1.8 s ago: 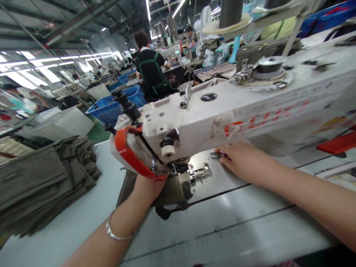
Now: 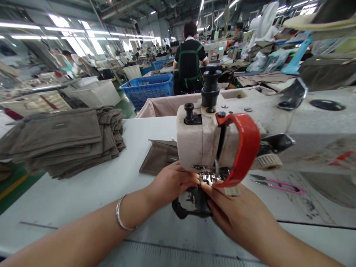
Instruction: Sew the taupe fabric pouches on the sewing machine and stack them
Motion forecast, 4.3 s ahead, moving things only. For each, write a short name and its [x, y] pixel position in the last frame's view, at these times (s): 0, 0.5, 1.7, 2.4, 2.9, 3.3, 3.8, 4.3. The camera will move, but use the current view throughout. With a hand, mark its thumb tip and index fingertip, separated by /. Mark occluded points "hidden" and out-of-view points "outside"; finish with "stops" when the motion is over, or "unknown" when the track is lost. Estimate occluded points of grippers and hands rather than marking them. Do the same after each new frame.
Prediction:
taupe fabric pouch: [166, 159] [166, 157] [175, 231] [169, 212] [168, 209] [168, 201] [165, 201] [166, 212]
right hand: [213, 202]/[201, 187] [214, 204]/[203, 190] [211, 213]/[200, 198] [207, 211]/[199, 202] [210, 213]/[194, 206] [207, 205]/[192, 195] [204, 201]/[190, 191] [191, 223]/[189, 217]

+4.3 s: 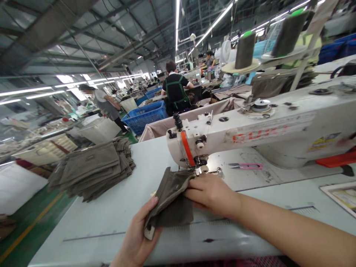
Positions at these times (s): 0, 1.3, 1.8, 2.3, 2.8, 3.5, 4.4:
taupe fabric pouch: [172, 199] [184, 208] [185, 208] [185, 207] [183, 209] [180, 199] [180, 197]
pink thread snips: [247, 166] [247, 166] [247, 166] [247, 166] [247, 166] [212, 237] [215, 235]
left hand: [161, 201]/[167, 195] [202, 246]/[214, 242] [200, 245]/[211, 244] [201, 244]/[211, 242] [201, 252]/[221, 236] [188, 225]/[192, 225] [189, 227]/[194, 226]
right hand: [190, 201]/[188, 199] [223, 253]/[216, 257] [224, 250]/[215, 253] [227, 253]/[219, 258] [248, 195]/[236, 180] [214, 231]/[218, 243] [214, 238]/[216, 247]

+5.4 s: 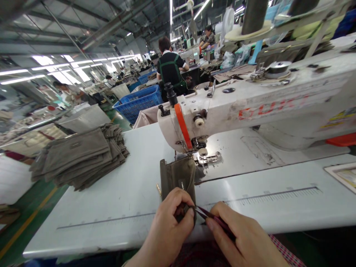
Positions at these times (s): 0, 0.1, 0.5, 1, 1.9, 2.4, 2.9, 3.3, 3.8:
taupe fabric pouch: [177, 182] [177, 182] [178, 182] [178, 183] [182, 194] [180, 183] [178, 175] [176, 165] [170, 153]
pink thread snips: [216, 220] [216, 220] [216, 220] [228, 198] [245, 166] stops
left hand: [187, 213]/[192, 212] [187, 213]/[191, 212] [188, 213]/[193, 213] [190, 215]/[197, 211] [206, 230]/[214, 225] unknown

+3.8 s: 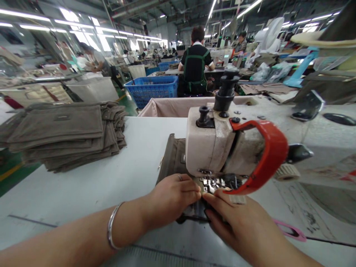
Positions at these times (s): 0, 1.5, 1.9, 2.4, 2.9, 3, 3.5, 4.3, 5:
taupe fabric pouch: [175, 163] [165, 192] [164, 213] [167, 189] [168, 178] [170, 171] [170, 173] [169, 167] [168, 166]
left hand: [199, 201]/[203, 200] [195, 238]/[202, 209] [202, 254]/[208, 230] [201, 220]/[209, 211] [198, 202]/[203, 194] [194, 198]/[198, 192] [197, 200]/[203, 198] [197, 187]/[203, 189] [195, 185]/[201, 186]
right hand: [214, 210]/[203, 197] [215, 206]/[205, 200] [219, 214]/[203, 206] [220, 211]/[203, 201] [224, 202]/[213, 192] [225, 197]/[217, 190] [215, 206]/[206, 206] [214, 195]/[207, 196] [213, 192]/[204, 190]

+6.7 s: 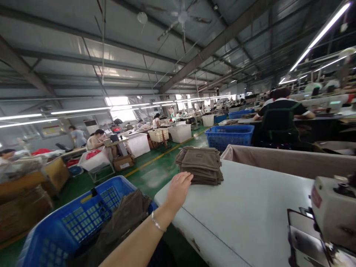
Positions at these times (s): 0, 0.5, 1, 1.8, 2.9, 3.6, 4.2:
taupe fabric pouch: hidden [198, 153] [238, 251] outside outside outside [278, 245]
left hand: [189, 183]/[193, 176] [199, 160]/[199, 154] [250, 232]/[243, 220] [253, 261]/[258, 257] outside outside [324, 265]/[336, 266]

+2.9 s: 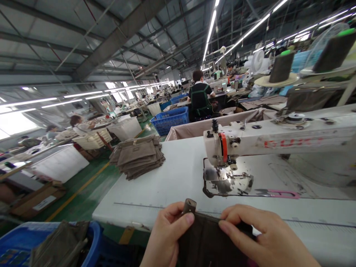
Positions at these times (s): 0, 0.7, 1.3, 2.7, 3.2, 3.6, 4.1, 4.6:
taupe fabric pouch: [209, 241] [180, 230] [199, 185] [200, 182] [199, 181] [199, 181] [199, 175] [200, 174]
left hand: [195, 216]/[194, 213] [200, 202]/[195, 205] [218, 181]/[222, 178] [216, 182]/[221, 178] [218, 194]/[226, 185] [223, 195]/[229, 188] [220, 186]/[224, 186] [221, 190]/[226, 191]
right hand: [223, 224]/[227, 235] [213, 232]/[201, 234] [228, 190]/[223, 192] [229, 190]/[222, 193] [240, 179]/[238, 177] [232, 199]/[226, 203] [233, 196]/[224, 196] [235, 197]/[227, 197]

